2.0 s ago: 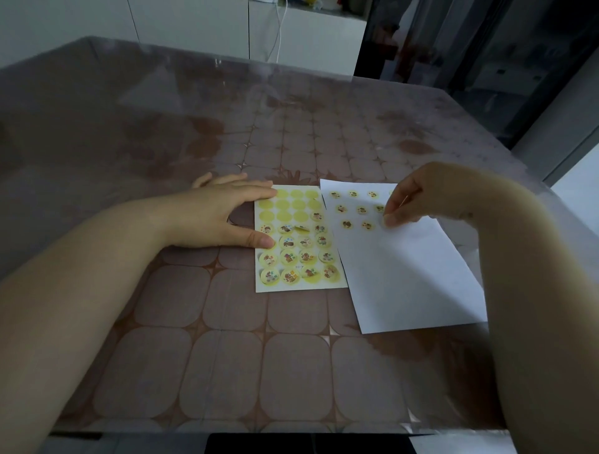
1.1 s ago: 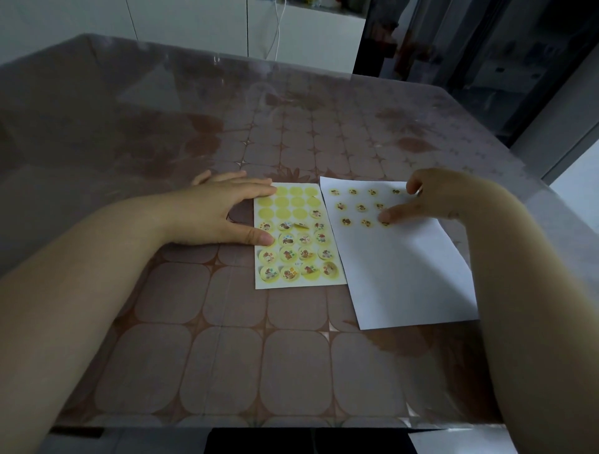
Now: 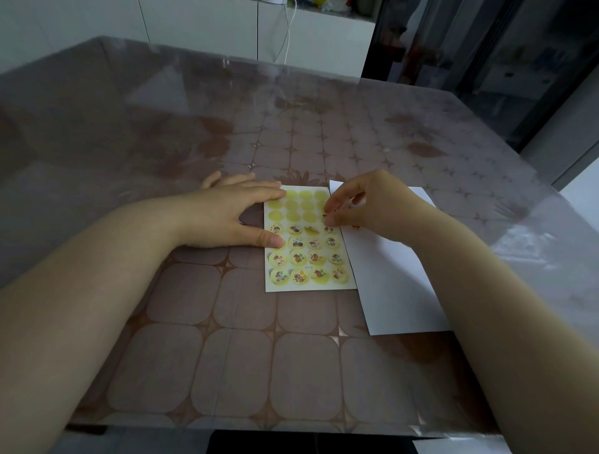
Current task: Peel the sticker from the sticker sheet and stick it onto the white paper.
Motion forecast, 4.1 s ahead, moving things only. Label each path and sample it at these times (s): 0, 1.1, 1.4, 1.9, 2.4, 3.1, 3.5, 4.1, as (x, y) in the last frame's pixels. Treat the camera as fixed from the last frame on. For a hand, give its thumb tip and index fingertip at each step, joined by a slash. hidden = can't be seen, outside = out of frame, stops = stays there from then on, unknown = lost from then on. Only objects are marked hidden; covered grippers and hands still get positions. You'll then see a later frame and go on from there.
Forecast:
round yellow cartoon sticker: (328, 217) (328, 207) (332, 200) (355, 200) (408, 197) (416, 229) (415, 228) hidden
left hand: (285, 248)/(292, 192) (307, 229)/(324, 212) (307, 233)/(324, 214) (306, 232)/(318, 208) (304, 224)/(317, 204) (297, 219)/(311, 199) (291, 219)/(307, 195) (272, 219)/(284, 158)
right hand: (320, 222)/(323, 213) (326, 200)/(325, 204) (331, 198)/(333, 204) (356, 205)/(351, 194) (407, 201)/(407, 198) (408, 228)/(408, 225) (403, 225)/(421, 214) (274, 213)/(268, 214)

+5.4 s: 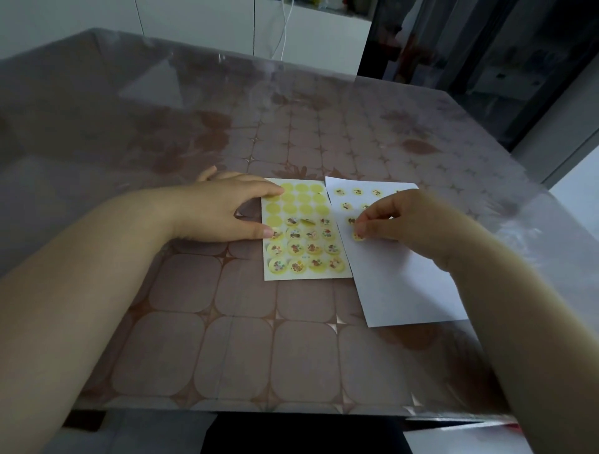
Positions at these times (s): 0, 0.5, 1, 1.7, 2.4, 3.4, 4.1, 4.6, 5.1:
round yellow cartoon sticker: (292, 222) (292, 222) (292, 222) (289, 207) (327, 173) (378, 238) stops
round yellow cartoon sticker: (308, 222) (308, 222) (308, 222) (308, 222) (308, 222) (308, 222) (308, 222) (311, 208) (392, 209)
left hand: (275, 232)/(288, 187) (279, 235)/(285, 193) (275, 229)/(289, 196) (280, 230)/(296, 195) (280, 231)/(298, 198) (288, 232)/(298, 199) (281, 231)/(300, 198) (286, 230)/(299, 207) (288, 229)/(302, 204)
right hand: (348, 229)/(351, 228) (346, 229)/(362, 208) (313, 211)/(319, 207) (287, 199)/(287, 206) (328, 172)/(327, 172) (371, 233)/(373, 230) (327, 213)/(330, 206) (309, 199)/(309, 204) (391, 213)/(386, 206)

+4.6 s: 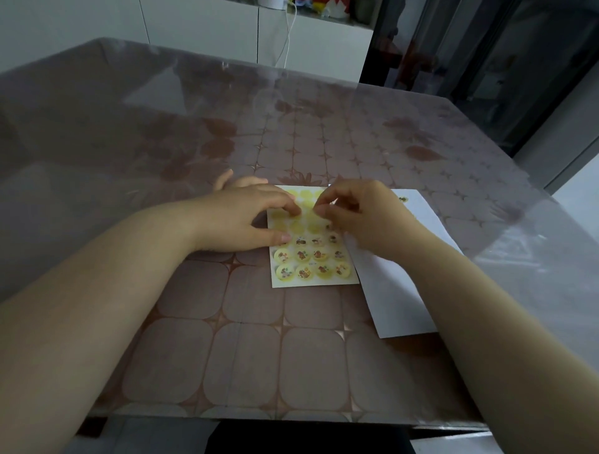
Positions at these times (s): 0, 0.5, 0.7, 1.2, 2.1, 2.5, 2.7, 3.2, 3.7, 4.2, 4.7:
round yellow cartoon sticker: (317, 214) (398, 216) (407, 230) (407, 239) (404, 245) stops
round yellow cartoon sticker: (330, 227) (330, 227) (330, 227) (330, 227) (330, 227) (330, 227) (330, 227) (321, 226) (324, 226) (322, 225) (323, 216)
left hand: (292, 236)/(305, 213) (294, 236)/(308, 211) (292, 239)/(309, 213) (291, 240)/(310, 215) (291, 238)/(309, 210) (284, 232)/(304, 210) (288, 225)/(302, 212) (304, 236)/(318, 210) (299, 223)/(321, 215) (297, 222)/(321, 216) (283, 216)/(319, 216)
right hand: (315, 206)/(315, 211) (396, 219)/(392, 213) (408, 237)/(403, 229) (402, 236)/(404, 236) (396, 239)/(400, 240) (380, 217)/(382, 222) (326, 207)/(322, 207) (325, 222)/(316, 222) (324, 224)/(319, 223) (322, 222)/(315, 220) (326, 206)/(323, 212)

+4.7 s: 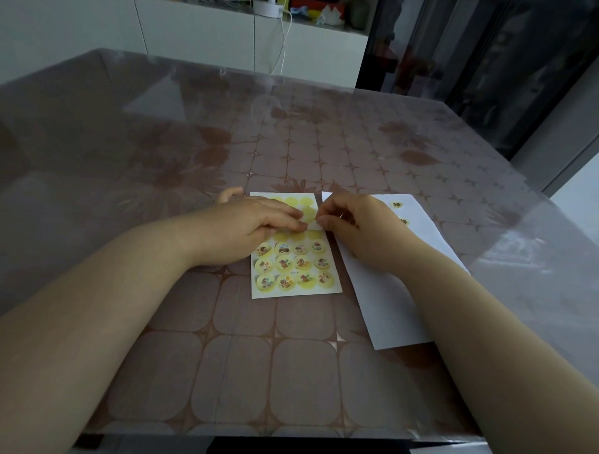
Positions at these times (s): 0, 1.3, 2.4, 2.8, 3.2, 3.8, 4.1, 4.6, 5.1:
round yellow cartoon sticker: (315, 225) (420, 210) (416, 247) stops
round yellow cartoon sticker: (264, 249) (264, 249) (264, 249) (264, 249) (263, 246) (368, 256) (367, 270) stops
left hand: (276, 225)/(313, 224) (281, 222)/(313, 222) (280, 221)/(304, 207) (257, 216)/(280, 205) (275, 254)/(284, 210) (276, 268)/(291, 218) (272, 268)/(296, 226) (272, 270)/(293, 225) (289, 256)/(298, 207)
right hand: (319, 214)/(316, 220) (411, 204)/(414, 203) (409, 249)/(429, 231) (287, 237)/(283, 238) (258, 246)/(258, 244) (359, 255)/(366, 253) (359, 265)/(361, 265) (355, 265)/(386, 249) (276, 246)/(276, 246)

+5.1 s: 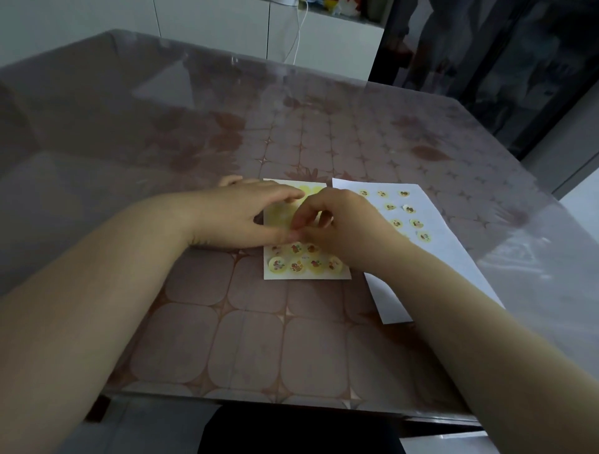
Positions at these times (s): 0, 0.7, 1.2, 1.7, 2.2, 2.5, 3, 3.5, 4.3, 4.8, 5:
round yellow cartoon sticker: (295, 231) (400, 256) stops
round yellow cartoon sticker: (312, 235) (312, 235) (312, 235) (311, 231) (389, 207) (421, 250) (414, 256) stops
round yellow cartoon sticker: (328, 234) (328, 234) (328, 234) (328, 234) (328, 234) (328, 234) (328, 234) (328, 234) (439, 248) (438, 258) (438, 259)
left hand: (303, 239)/(311, 194) (300, 247)/(314, 201) (301, 248)/(316, 203) (301, 246)/(315, 203) (299, 246)/(314, 204) (300, 247)/(316, 205) (303, 252)/(319, 207) (300, 248)/(313, 207) (304, 247)/(324, 213) (298, 226)/(317, 200) (278, 218)/(298, 190)
right hand: (288, 230)/(289, 230) (393, 251)/(396, 253) (386, 253)/(410, 239) (305, 228)/(305, 223) (382, 204)/(384, 207) (414, 245)/(417, 249) (401, 250)/(426, 232) (346, 225)/(341, 226) (428, 242)/(429, 246) (423, 255)/(447, 233) (424, 244)/(460, 239)

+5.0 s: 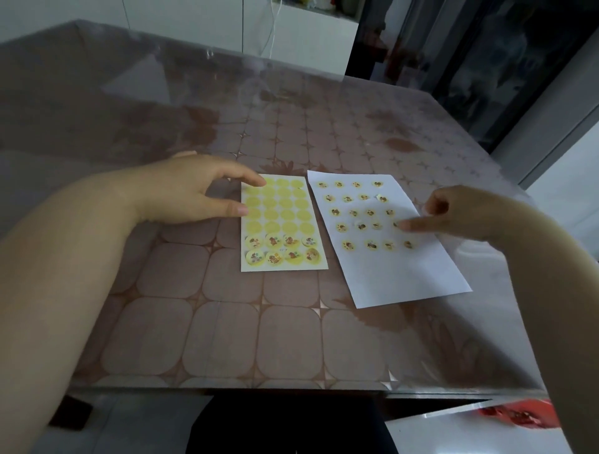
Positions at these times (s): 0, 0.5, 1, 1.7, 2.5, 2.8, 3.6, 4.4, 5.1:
round yellow cartoon sticker: (254, 242) (250, 239) (310, 201) (355, 266) stops
round yellow cartoon sticker: (274, 241) (274, 241) (274, 241) (274, 241) (271, 237) (362, 225) (379, 262) stops
round yellow cartoon sticker: (291, 241) (291, 241) (291, 241) (291, 241) (291, 241) (291, 241) (291, 241) (291, 239) (391, 262)
left hand: (253, 210)/(272, 183) (261, 259)/(277, 202) (257, 253)/(278, 201) (257, 253)/(280, 201) (257, 252)/(278, 199) (265, 258)/(279, 202) (265, 259)/(280, 201) (260, 254)/(278, 200) (261, 253)/(286, 199)
right hand: (396, 231)/(430, 225) (249, 234)/(240, 231) (306, 194)/(308, 199) (343, 263)/(358, 242) (269, 231)/(267, 234) (355, 220)/(361, 226) (367, 255)/(399, 242) (287, 234)/(286, 235) (383, 256)/(388, 258)

